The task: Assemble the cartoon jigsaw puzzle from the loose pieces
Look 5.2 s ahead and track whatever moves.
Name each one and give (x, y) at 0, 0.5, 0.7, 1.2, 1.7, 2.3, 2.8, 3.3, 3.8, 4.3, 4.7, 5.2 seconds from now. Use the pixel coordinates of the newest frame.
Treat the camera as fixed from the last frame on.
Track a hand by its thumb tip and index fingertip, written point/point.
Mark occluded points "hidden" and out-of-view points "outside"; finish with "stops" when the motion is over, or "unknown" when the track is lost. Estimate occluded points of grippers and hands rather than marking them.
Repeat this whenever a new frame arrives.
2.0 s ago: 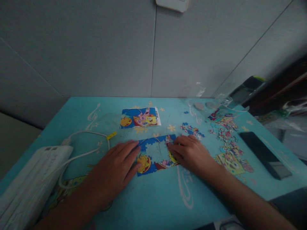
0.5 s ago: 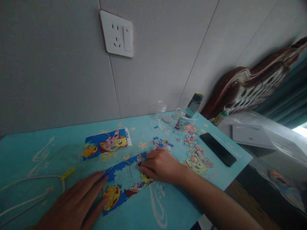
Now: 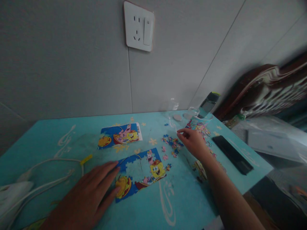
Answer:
blue puzzle piece: hidden (172, 144) (172, 144) (156, 156) (152, 159) (152, 159) (152, 159) (160, 150) (157, 155) (157, 155) (156, 158) (153, 162)
right hand: (179, 134)/(177, 134) (173, 145)/(172, 144) (173, 145)/(173, 144) (157, 157)/(155, 158) (154, 163)/(152, 163) (154, 159)/(154, 160) (155, 159)/(153, 159) (163, 150)/(162, 150) (160, 156)/(157, 158) (160, 156)/(158, 156) (159, 159)/(158, 158) (156, 162)/(155, 163)

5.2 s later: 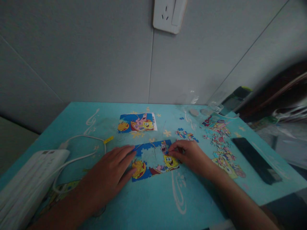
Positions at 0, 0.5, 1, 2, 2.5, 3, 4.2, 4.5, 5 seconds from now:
blue puzzle piece: (167, 152) (182, 137) hidden hidden hidden hidden hidden hidden hidden
blue and orange puzzle piece: hidden hidden (183, 140) (171, 141) (153, 164) (151, 165) (164, 157) (163, 155) (163, 154)
right hand: (171, 153)/(169, 154) (185, 137)/(184, 138) (186, 141)/(184, 144) (174, 142)/(172, 143) (158, 164)/(153, 166) (156, 164)/(152, 165) (171, 157)/(165, 158) (171, 156)/(165, 157) (170, 154)/(164, 155)

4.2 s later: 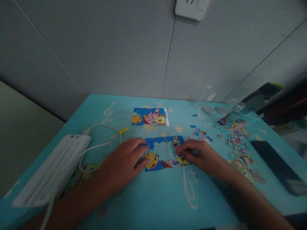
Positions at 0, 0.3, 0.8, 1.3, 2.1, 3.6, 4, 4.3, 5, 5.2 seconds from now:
blue and orange puzzle piece: (176, 151) (176, 150) (176, 148) (178, 145) (178, 153) (171, 164) (166, 152) (165, 152) (154, 139) (155, 142)
left hand: (148, 159)/(149, 149) (147, 159)/(149, 149) (146, 157)/(149, 148) (144, 150)/(149, 143) (178, 160)/(178, 154) (169, 170)/(168, 164) (163, 156)/(166, 151) (164, 157)/(163, 152) (150, 142)/(154, 136) (153, 147)/(153, 142)
right hand: (183, 152)/(177, 153) (183, 151)/(177, 152) (182, 150)/(177, 150) (181, 147)/(177, 145) (178, 153)/(179, 155) (179, 162)/(180, 171) (210, 139)/(209, 144) (207, 145)/(209, 149) (206, 144)/(204, 150) (204, 143)/(200, 149)

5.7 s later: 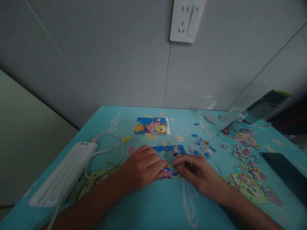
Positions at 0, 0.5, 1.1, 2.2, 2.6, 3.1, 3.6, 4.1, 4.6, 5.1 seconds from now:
blue and orange puzzle piece: (167, 166) (171, 168) (167, 165) (155, 148) (157, 151) (181, 211) (182, 208) (182, 205) (182, 202) (182, 202)
plain blue puzzle piece: (197, 124) (197, 124) (197, 124) (196, 124) (194, 125) (167, 155) (165, 154) (189, 142) (211, 139) (209, 174)
left hand: (166, 172)/(165, 165) (168, 174)/(169, 166) (165, 167)/(168, 162) (154, 153)/(155, 147) (157, 156)/(158, 151) (181, 217)/(172, 204) (177, 219)/(171, 221) (180, 220)/(180, 214) (178, 203)/(184, 198) (178, 199)/(180, 193)
right hand: (178, 168)/(173, 167) (175, 169)/(172, 173) (188, 149)/(185, 153) (197, 126)/(197, 123) (197, 126)/(197, 128) (169, 156)/(167, 155) (168, 155)/(165, 153) (191, 143)/(188, 142) (217, 140)/(213, 140) (215, 170)/(212, 170)

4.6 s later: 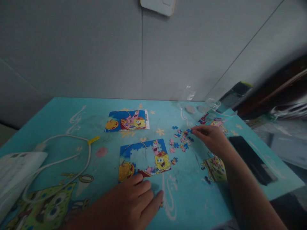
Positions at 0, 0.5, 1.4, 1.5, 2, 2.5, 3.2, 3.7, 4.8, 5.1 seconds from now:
plain blue puzzle piece: (190, 130) (188, 164) stops
pale pink puzzle piece: hidden hidden (190, 140) (190, 140) (188, 141) (185, 140) (172, 144) stops
left hand: (156, 203)/(163, 196) (156, 199)/(159, 191) (155, 198)/(161, 192) (155, 197)/(161, 190) (158, 203)/(162, 194) (160, 203)/(161, 191) (158, 202)/(161, 191) stops
right hand: (195, 131)/(192, 131) (193, 160)/(190, 160) (195, 140)/(193, 141) (194, 143)/(192, 143) (191, 144)/(188, 141) (188, 141)/(185, 138) (175, 144)/(172, 142) stops

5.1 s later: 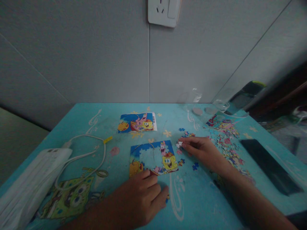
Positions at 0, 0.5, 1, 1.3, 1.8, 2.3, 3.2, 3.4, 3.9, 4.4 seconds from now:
pale pink puzzle piece: (179, 144) (180, 145) (181, 144) (197, 136) (208, 140) (208, 140) hidden hidden hidden hidden
blue and pink puzzle piece: hidden hidden hidden hidden (198, 141) (198, 141) (196, 139) (197, 139) (184, 146) (172, 146)
left hand: (166, 200)/(170, 191) (167, 200)/(169, 191) (166, 201)/(167, 192) (167, 201)/(169, 191) (165, 200)/(168, 192) (165, 202)/(168, 193) (166, 201)/(169, 192) (165, 200)/(168, 190) (166, 198)/(167, 186) (164, 194)/(165, 187)
right hand: (183, 145)/(178, 142) (184, 145)/(179, 143) (184, 143)/(181, 142) (200, 136)/(197, 137) (210, 139)/(206, 138) (214, 131)/(212, 130) (200, 142)/(197, 141) (199, 142)/(196, 138) (187, 144)/(185, 147) (174, 147)/(173, 151)

